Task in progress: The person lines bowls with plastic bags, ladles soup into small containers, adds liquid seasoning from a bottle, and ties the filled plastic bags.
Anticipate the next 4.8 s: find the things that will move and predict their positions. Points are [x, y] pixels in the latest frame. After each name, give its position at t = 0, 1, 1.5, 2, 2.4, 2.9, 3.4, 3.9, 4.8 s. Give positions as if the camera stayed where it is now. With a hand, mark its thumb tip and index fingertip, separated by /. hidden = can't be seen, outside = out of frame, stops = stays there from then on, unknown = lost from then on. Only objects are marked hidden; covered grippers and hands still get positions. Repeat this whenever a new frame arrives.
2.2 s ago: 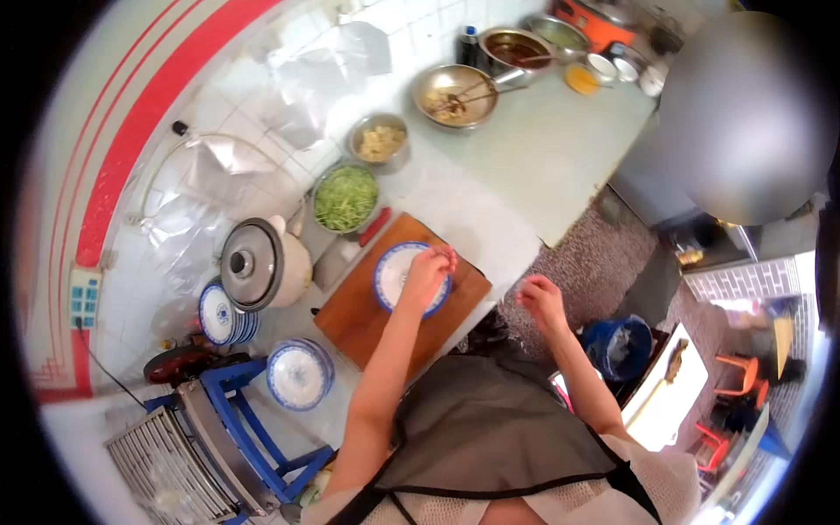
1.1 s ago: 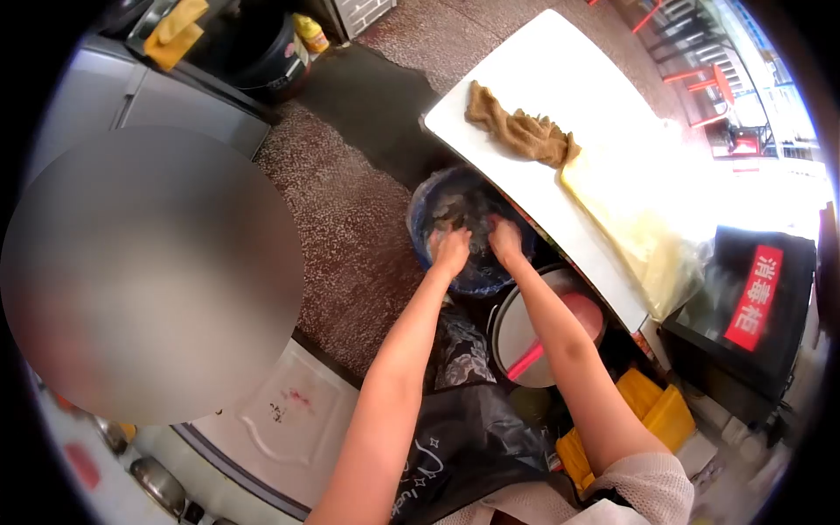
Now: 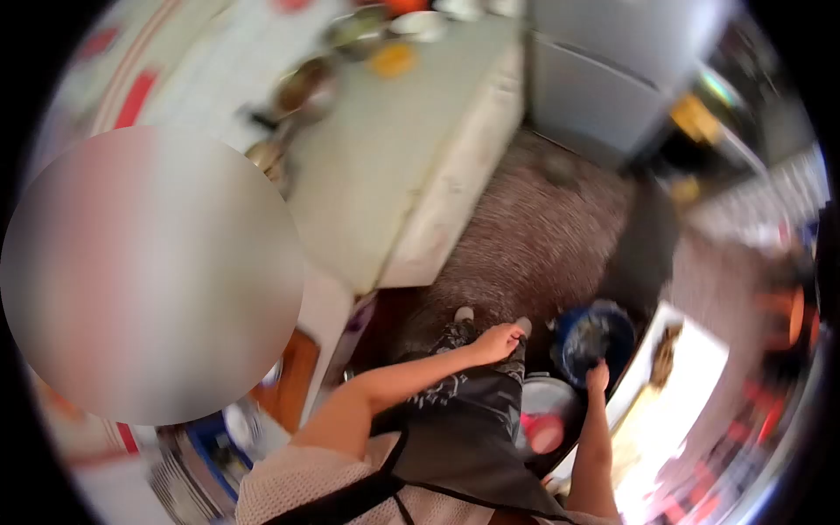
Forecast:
blue-and-white patterned bowl: [256, 353] [256, 353] [256, 353] [256, 353] [256, 353] [256, 353] [245, 389] [235, 423] [237, 420]
clear plastic bag: hidden hidden [150, 360] [184, 388] [216, 382] [272, 367] [244, 388] [234, 423] [237, 420]
left hand: [516, 342]/[521, 333] [207, 397]/[206, 390] [203, 397]/[203, 391] [183, 390]/[187, 384] [224, 398]/[230, 401] [258, 383]/[261, 384] [225, 399]/[228, 389] [241, 438]/[249, 444] [190, 396]/[192, 389]
right hand: [593, 367]/[599, 359] [149, 366]/[148, 363] [146, 356]/[146, 355] [180, 384]/[179, 379] [214, 376]/[217, 373] [264, 331]/[266, 327] [231, 362]/[232, 362] [175, 391]/[179, 388] [180, 368]/[180, 363]

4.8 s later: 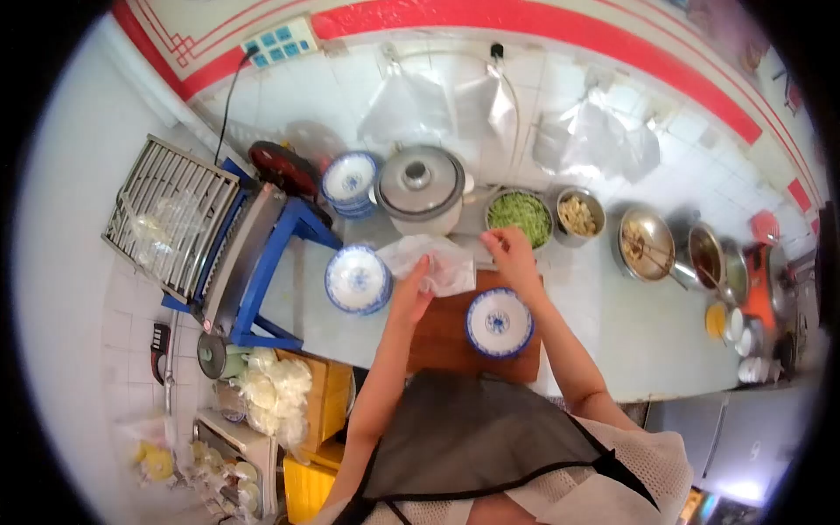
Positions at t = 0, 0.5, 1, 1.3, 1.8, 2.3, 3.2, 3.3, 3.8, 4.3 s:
blue-and-white patterned bowl: [499, 323] [499, 323] [499, 323] [499, 323] [499, 323] [499, 323] [499, 323] [499, 323] [499, 323] [471, 359]
clear plastic bag: [430, 264] [457, 328] [437, 337] [438, 337] [507, 303] [482, 357] [520, 342] [516, 344] [502, 355] [472, 359]
left hand: [425, 260]/[429, 251] [423, 320]/[426, 317] [413, 325]/[422, 317] [415, 329]/[420, 326] [386, 330]/[378, 330] [490, 323]/[498, 321] [500, 328]/[493, 325] [496, 331]/[489, 327] [470, 342]/[465, 343] [437, 323]/[450, 322]
right hand: [482, 247]/[486, 242] [492, 304]/[491, 309] [475, 336]/[472, 349] [485, 312]/[481, 311] [549, 271]/[546, 272] [501, 337]/[496, 331] [517, 343]/[520, 344] [511, 346]/[518, 350] [529, 329]/[531, 331] [500, 326]/[496, 325]

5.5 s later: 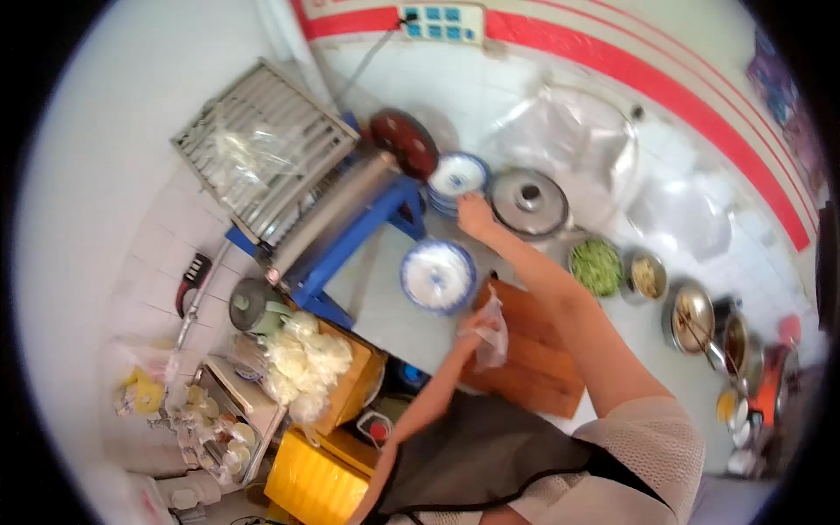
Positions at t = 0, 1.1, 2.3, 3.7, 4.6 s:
blue-and-white patterned bowl: [458, 176] [538, 353] [541, 359] [541, 359] [417, 261]
clear plastic bag: [488, 331] [476, 332] [538, 344] [527, 381] [415, 259]
left hand: [493, 321]/[493, 317] [473, 323]/[475, 321] [531, 333]/[515, 325] [508, 370]/[503, 370] [394, 277]/[400, 277]
right hand: [460, 216]/[462, 204] [548, 387]/[545, 372] [557, 346]/[557, 346] [565, 363]/[561, 361] [512, 380]/[509, 387]

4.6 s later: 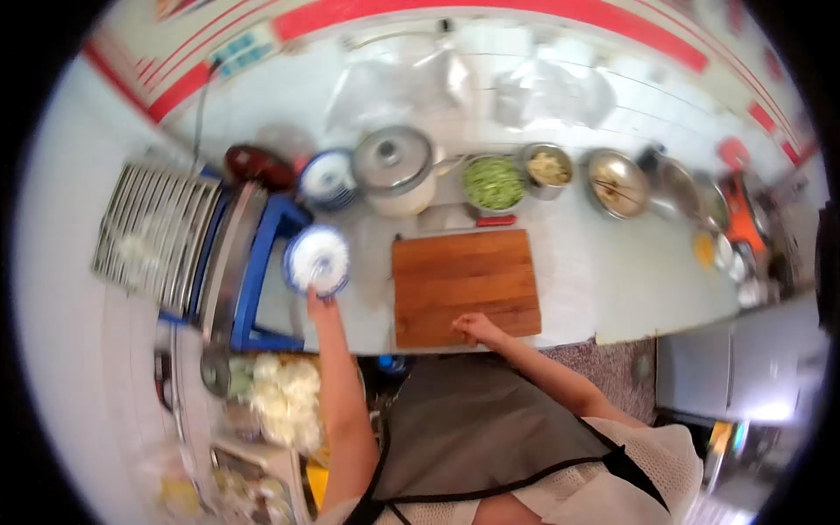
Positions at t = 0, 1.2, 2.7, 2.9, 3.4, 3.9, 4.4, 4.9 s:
bunch of clear plastic bags: hidden [604, 95] [700, 313] [711, 293] [728, 269] [737, 278] [722, 288] [711, 291]
small white bowl: hidden hidden [774, 294] [772, 293] [771, 278] [708, 284] [695, 285] [695, 285]
left hand: [305, 284]/[313, 281] [524, 307]/[527, 304] [681, 317]/[674, 313] [695, 295]/[687, 292] [716, 274]/[708, 273] [723, 281]/[716, 280] [703, 294]/[697, 294] [688, 295]/[685, 297]
right hand: [453, 323]/[455, 330] [589, 137]/[586, 130] [702, 314]/[702, 307] [753, 293]/[756, 292] [766, 288]/[765, 286] [711, 294]/[709, 289] [715, 278]/[710, 275] [709, 273]/[706, 274]

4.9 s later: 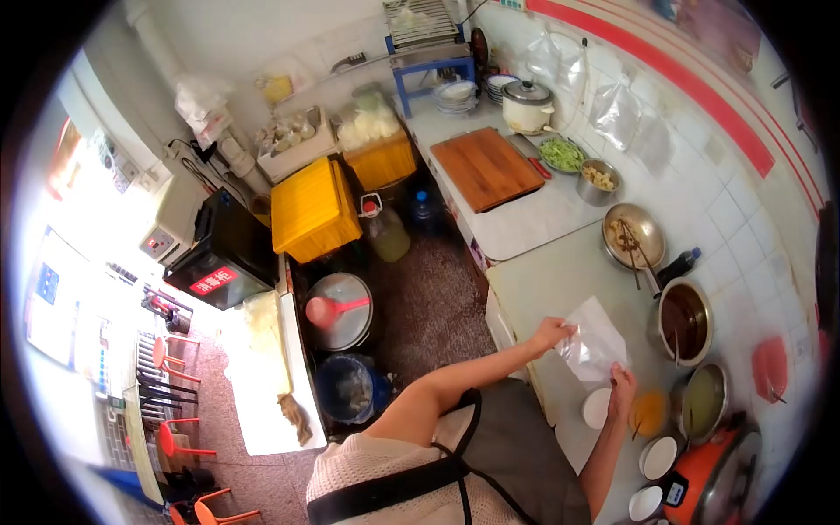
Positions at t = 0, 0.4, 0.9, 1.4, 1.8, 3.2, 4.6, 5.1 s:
bunch of clear plastic bags: [593, 341] [578, 339] [561, 297] stops
small clear plastic bag: hidden hidden [629, 388] [616, 415] [620, 427] [606, 423] [649, 418] [652, 436]
small white bowl: [600, 408] [600, 408] [600, 408] [600, 408] [600, 408] [600, 408] [653, 418] [666, 416]
left hand: [575, 328]/[572, 333] [554, 303]/[557, 307] [559, 280]/[543, 265] [622, 405]/[619, 407] [628, 416]/[624, 419] [601, 399]/[600, 398] [653, 401]/[650, 398] [671, 395]/[664, 403]
right hand: [617, 364]/[615, 367] [622, 361]/[618, 358] [648, 391]/[644, 390] [618, 419]/[617, 416] [618, 428]/[616, 423] [626, 438]/[621, 442] [665, 418]/[671, 414] [708, 413]/[704, 414]

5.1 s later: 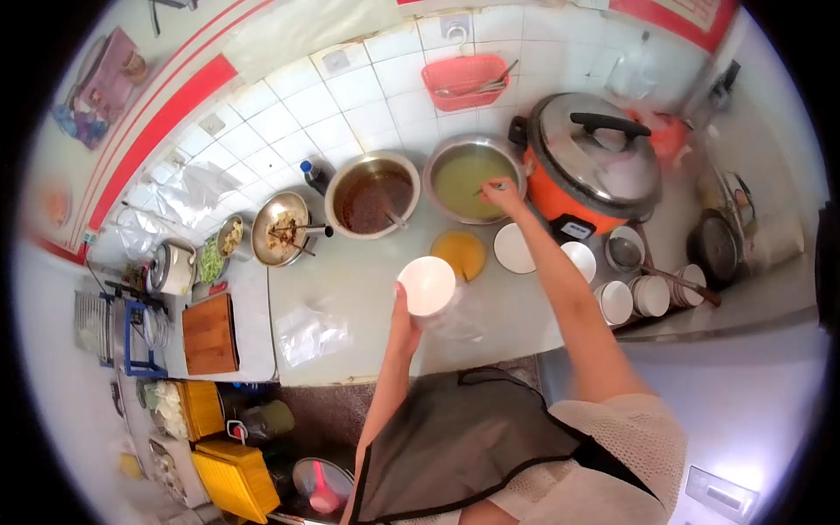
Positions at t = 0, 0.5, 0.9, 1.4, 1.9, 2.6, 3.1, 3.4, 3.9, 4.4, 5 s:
small clear plastic bag: [446, 304] [460, 296] [465, 270] [477, 243] [467, 257] [468, 255] [480, 258] [482, 284] [493, 280] [395, 296] [342, 322]
small white bowl: [427, 285] [444, 274] [453, 248] [465, 220] [456, 234] [457, 233] [469, 234] [473, 259] [489, 254] [390, 295] [336, 318]
metal ladle: [486, 190] [495, 198] [496, 188] [489, 192] [496, 194] [498, 202] [525, 226] [529, 261] [509, 260] [474, 206] [451, 208]
left hand: [395, 284]/[418, 277] [412, 270]/[438, 265] [424, 240]/[446, 236] [441, 209]/[458, 207] [432, 223]/[447, 223] [432, 220]/[447, 218] [445, 224]/[460, 221] [449, 245]/[463, 245] [467, 242]/[475, 242] [364, 295]/[378, 285] [315, 331]/[327, 322]
right hand: [482, 184]/[483, 188] [500, 200]/[498, 196] [509, 196]/[507, 192] [524, 235]/[518, 225] [521, 199]/[515, 198] [511, 222]/[508, 213] [540, 286]/[538, 275] [537, 289]/[537, 281] [546, 305]/[544, 293] [498, 224]/[492, 224] [301, 185]/[307, 168]

